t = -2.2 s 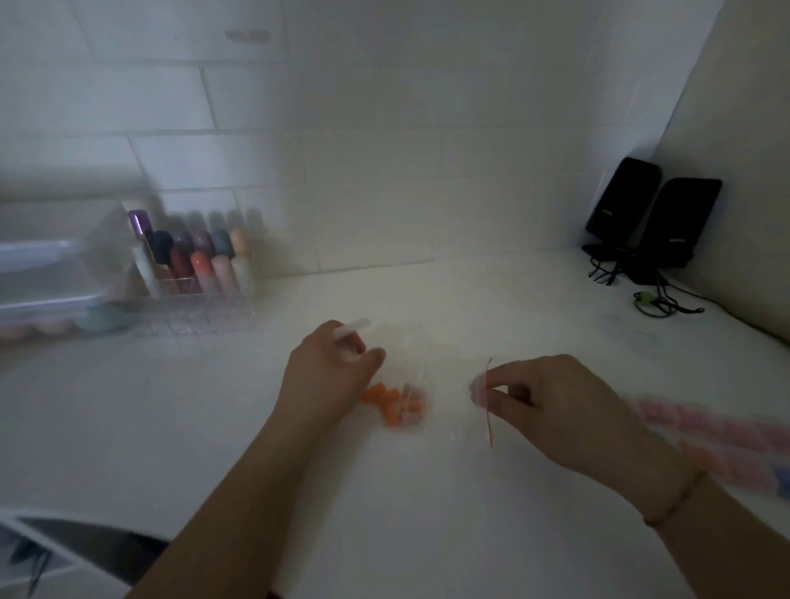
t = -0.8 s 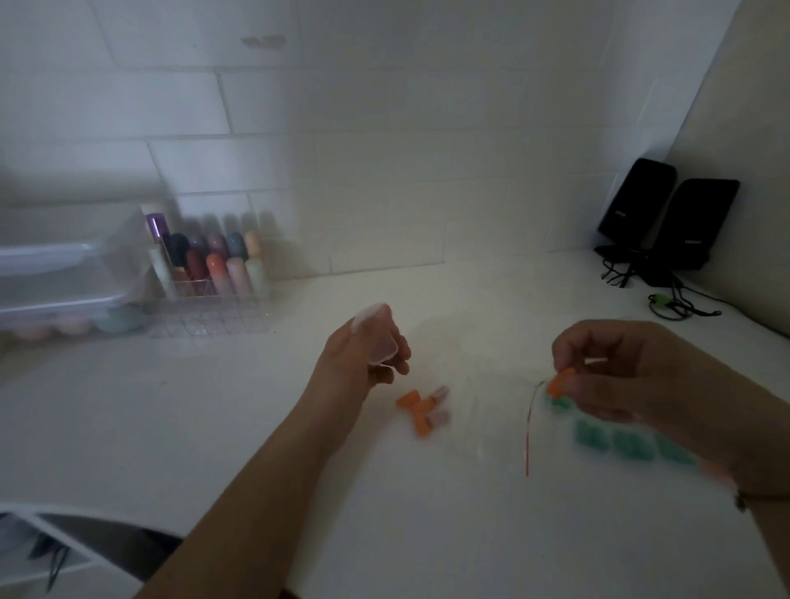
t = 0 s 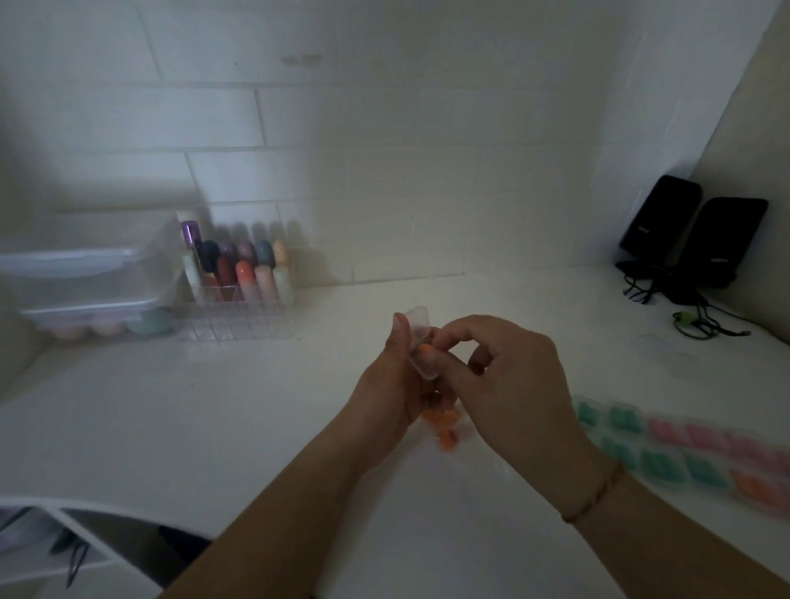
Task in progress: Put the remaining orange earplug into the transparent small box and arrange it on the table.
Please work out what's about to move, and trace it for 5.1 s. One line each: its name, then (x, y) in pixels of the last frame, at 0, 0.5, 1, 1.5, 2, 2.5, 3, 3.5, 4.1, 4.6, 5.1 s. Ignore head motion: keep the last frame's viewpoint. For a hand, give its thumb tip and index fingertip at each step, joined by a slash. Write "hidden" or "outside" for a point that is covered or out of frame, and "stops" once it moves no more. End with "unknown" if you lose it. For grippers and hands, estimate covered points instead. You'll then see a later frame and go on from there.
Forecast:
small transparent hinged box: (423, 353) (407, 349) (412, 354) (414, 358) (419, 360) (422, 351) (531, 408) (596, 444) (788, 577) (651, 508) hidden
clear plastic zip bag with red strip: (505, 438) (505, 438) (474, 428) (463, 424) (478, 405) (490, 418) stops
orange foam earplug: (426, 350) (406, 354) (410, 359) (412, 361) (416, 364) (420, 359) (526, 420) (591, 444) (780, 576) (647, 506) hidden
orange foam earplug: hidden hidden hidden hidden (480, 403) (595, 386) (548, 407) (604, 443) outside (658, 510) hidden
left hand: (405, 311)/(460, 352) (381, 304)/(425, 347) (384, 309)/(428, 350) (390, 309)/(431, 352) (396, 310)/(438, 358) (394, 305)/(452, 346) (503, 345)/(576, 405) (622, 467)/(618, 396) outside (663, 512)/(665, 468) (593, 554)/(626, 550)
right hand: (423, 352)/(434, 352) (573, 356)/(583, 369) (490, 438)/(486, 442) (492, 450)/(506, 445) (481, 400)/(484, 406) (585, 411)/(600, 401) (558, 418)/(542, 408) (683, 411)/(657, 425) (772, 580)/(788, 555) (776, 585)/outside (770, 569)/(785, 565)

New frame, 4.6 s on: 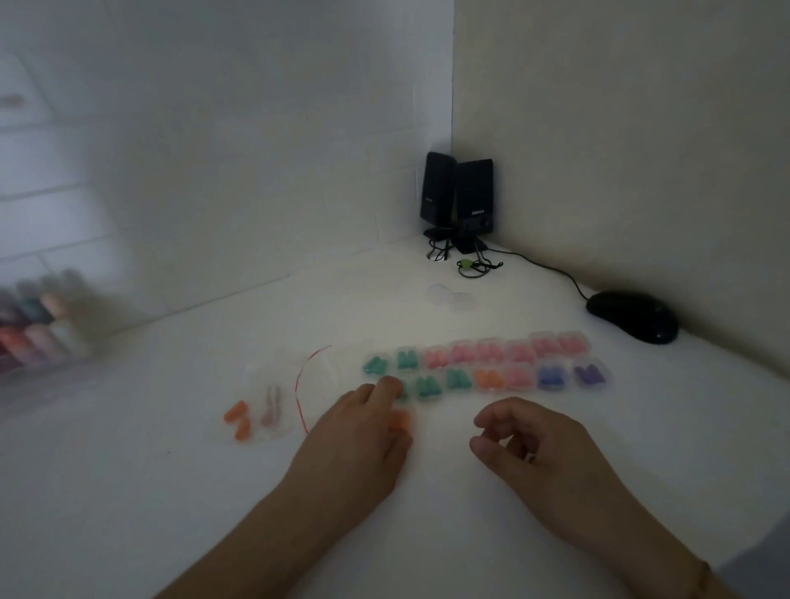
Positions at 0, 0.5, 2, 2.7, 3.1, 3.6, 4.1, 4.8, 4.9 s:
small transparent hinged box: (463, 301) (463, 301) (386, 357) (397, 368) (431, 413) (213, 352) (224, 386) stops
clear plastic zip bag with red strip: (274, 398) (274, 398) (274, 398) (274, 398) (274, 398) (274, 398) (257, 400) (254, 397) (250, 395)
orange foam earplug: (236, 411) (236, 411) (236, 411) (236, 411) (236, 411) (236, 411) (236, 411) (267, 405) (272, 404)
left hand: (408, 421)/(409, 387) (372, 475)/(386, 461) (360, 355)/(393, 364) (378, 381)/(401, 370) (422, 430)/(439, 422) (197, 329)/(196, 347) (219, 407)/(201, 406) (215, 409)/(204, 404) (208, 405)/(205, 402)
right hand: (472, 441)/(478, 434) (459, 432)/(465, 425) (383, 356)/(376, 342) (395, 360)/(389, 359) (389, 359)/(376, 361) (337, 389)/(337, 390) (250, 405)/(232, 387) (256, 403)/(263, 391) (245, 403)/(260, 397)

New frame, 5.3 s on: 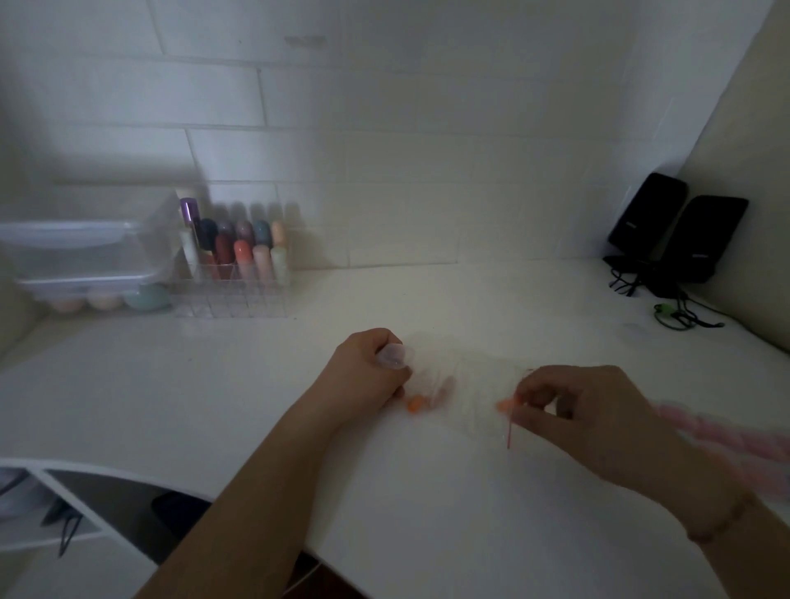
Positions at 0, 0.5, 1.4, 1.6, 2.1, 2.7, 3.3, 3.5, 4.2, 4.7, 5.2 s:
small transparent hinged box: (391, 354) (440, 421) (360, 345) (378, 362) (378, 364) (361, 365) (362, 363) (356, 358) (481, 405) (484, 404) (498, 408)
clear plastic zip bag with red strip: (459, 388) (462, 392) (466, 399) (457, 392) (438, 381) (427, 389) (470, 383) (441, 367) stops
orange foam earplug: (505, 405) (457, 404) (360, 351) (387, 362) (386, 364) (373, 363) (372, 362) (356, 368) (485, 425) (487, 421) (495, 411)
orange foam earplug: (415, 403) (415, 403) (415, 403) (415, 403) (415, 403) (464, 411) (530, 423) (564, 379) (507, 403) stops
left hand: (400, 367)/(399, 370) (439, 350)/(480, 406) (335, 287)/(382, 333) (354, 302)/(402, 352) (352, 302)/(405, 351) (331, 307)/(391, 345) (329, 306)/(395, 345) (309, 307)/(391, 334) (465, 342)/(528, 388) (493, 354)/(535, 374) (541, 446)/(524, 342)
right hand: (504, 413)/(517, 414) (451, 428)/(456, 416) (520, 437)/(517, 453) (467, 405)/(462, 401) (421, 387)/(420, 380) (408, 394)/(415, 378) (520, 428)/(533, 426) (560, 392)/(554, 373) (512, 416)/(508, 406) (514, 417)/(500, 388) (539, 400)/(504, 388)

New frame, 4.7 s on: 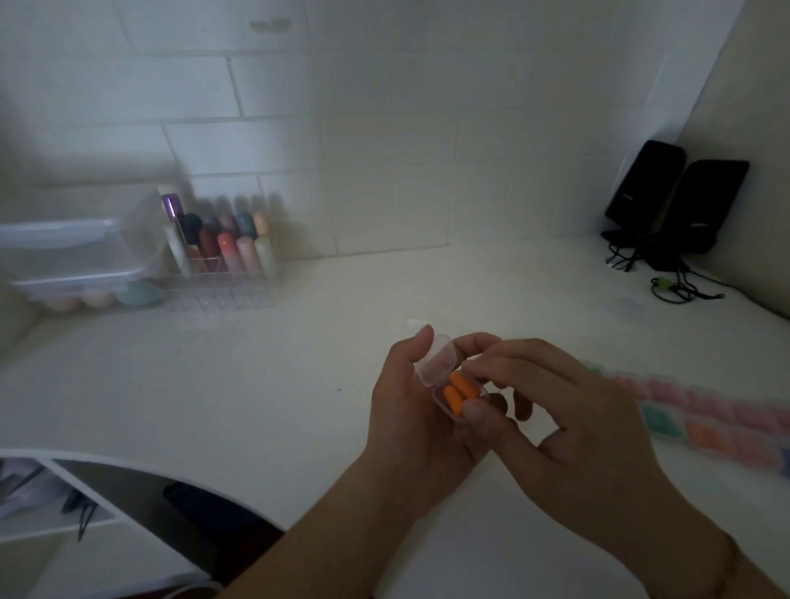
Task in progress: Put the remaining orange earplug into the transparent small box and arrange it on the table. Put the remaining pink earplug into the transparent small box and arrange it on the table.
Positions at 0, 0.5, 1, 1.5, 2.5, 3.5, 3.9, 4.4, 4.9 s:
small transparent hinged box: (452, 383) (465, 386) (485, 382) (502, 364) (771, 478) (630, 451) (630, 451) (630, 451) hidden
small transparent hinged box: (628, 310) (628, 310) (628, 310) (628, 310) (628, 310) (628, 310) (586, 296) (513, 272) (452, 298)
orange foam earplug: (453, 399) (460, 389) (480, 393) (496, 364) (759, 476) (621, 449) (621, 449) (621, 449) hidden
orange foam earplug: (464, 384) (473, 386) (495, 388) (511, 359) (788, 481) (639, 454) (639, 454) (639, 454) hidden
left hand: (452, 331)/(502, 351) (504, 422)/(495, 319) (492, 349)/(511, 333) (506, 366)/(499, 344) (658, 475)/(657, 402) (450, 299)/(452, 300) (456, 311)/(458, 301) (434, 293)/(418, 325) (433, 270)/(481, 297)
right hand: (469, 393)/(461, 365) (492, 374)/(463, 365) (499, 379)/(485, 358) (503, 362)/(499, 333) (775, 482)/outside (626, 396)/(635, 403) (609, 321)/(631, 296) (514, 278)/(513, 265) (460, 308)/(457, 286)

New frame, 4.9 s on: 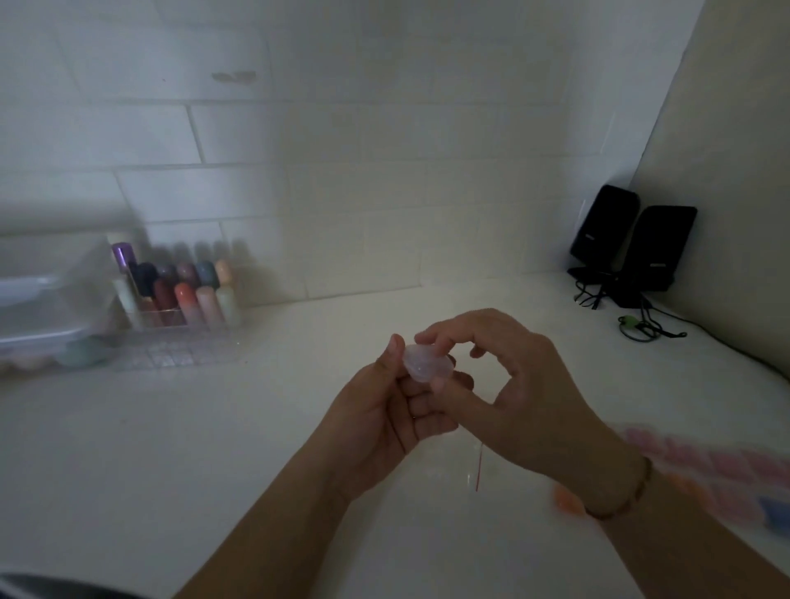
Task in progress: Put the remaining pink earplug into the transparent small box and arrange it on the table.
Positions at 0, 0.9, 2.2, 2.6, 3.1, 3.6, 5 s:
small transparent hinged box: (427, 362) (431, 365) (353, 367) (350, 361) (353, 363) (350, 362) (329, 344)
clear plastic zip bag with red strip: (451, 459) (451, 459) (405, 420) (412, 430) (411, 436) (412, 436) (456, 423)
pink foam earplug: (398, 429) (398, 429) (398, 429) (398, 429) (398, 429) hidden (504, 398)
left hand: (406, 333)/(457, 359) (425, 360)/(459, 363) (375, 388)/(364, 377) (381, 375)/(371, 367) (386, 380)/(374, 372) (381, 379)/(371, 367) (367, 345)/(359, 348)
right hand: (436, 375)/(432, 350) (455, 357)/(461, 368) (422, 426)/(417, 419) (418, 440)/(436, 442) (419, 448)/(430, 450) (411, 451)/(437, 445) (525, 401)/(504, 414)

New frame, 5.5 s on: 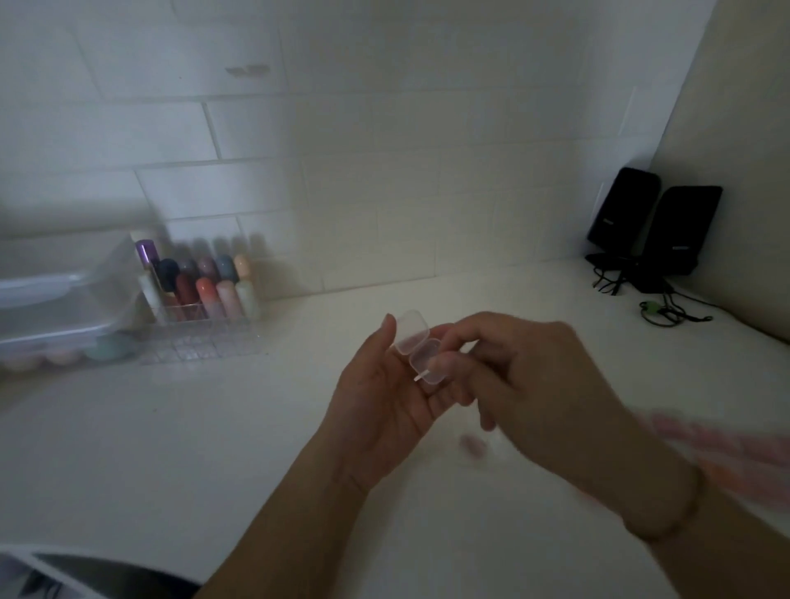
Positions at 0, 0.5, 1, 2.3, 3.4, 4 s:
small transparent hinged box: (421, 350) (427, 358) (419, 366) (407, 357) (419, 352) (491, 397)
clear plastic zip bag with red strip: (475, 445) (475, 445) (501, 417) (485, 425) stops
pink foam earplug: (437, 362) (441, 369) (418, 375) (407, 365) hidden (484, 400)
pink foam earplug: (473, 446) (473, 446) (473, 446) (538, 342) hidden (496, 399)
left hand: (401, 313)/(461, 331) (420, 326)/(470, 353) (411, 332)/(445, 351) (395, 329)/(430, 343) (414, 330)/(441, 350) (492, 400)/(467, 302)
right hand: (431, 355)/(439, 365) (423, 381)/(440, 384) (541, 435)/(549, 444) (540, 351)/(539, 362) (421, 372)/(414, 370) (477, 395)/(468, 371)

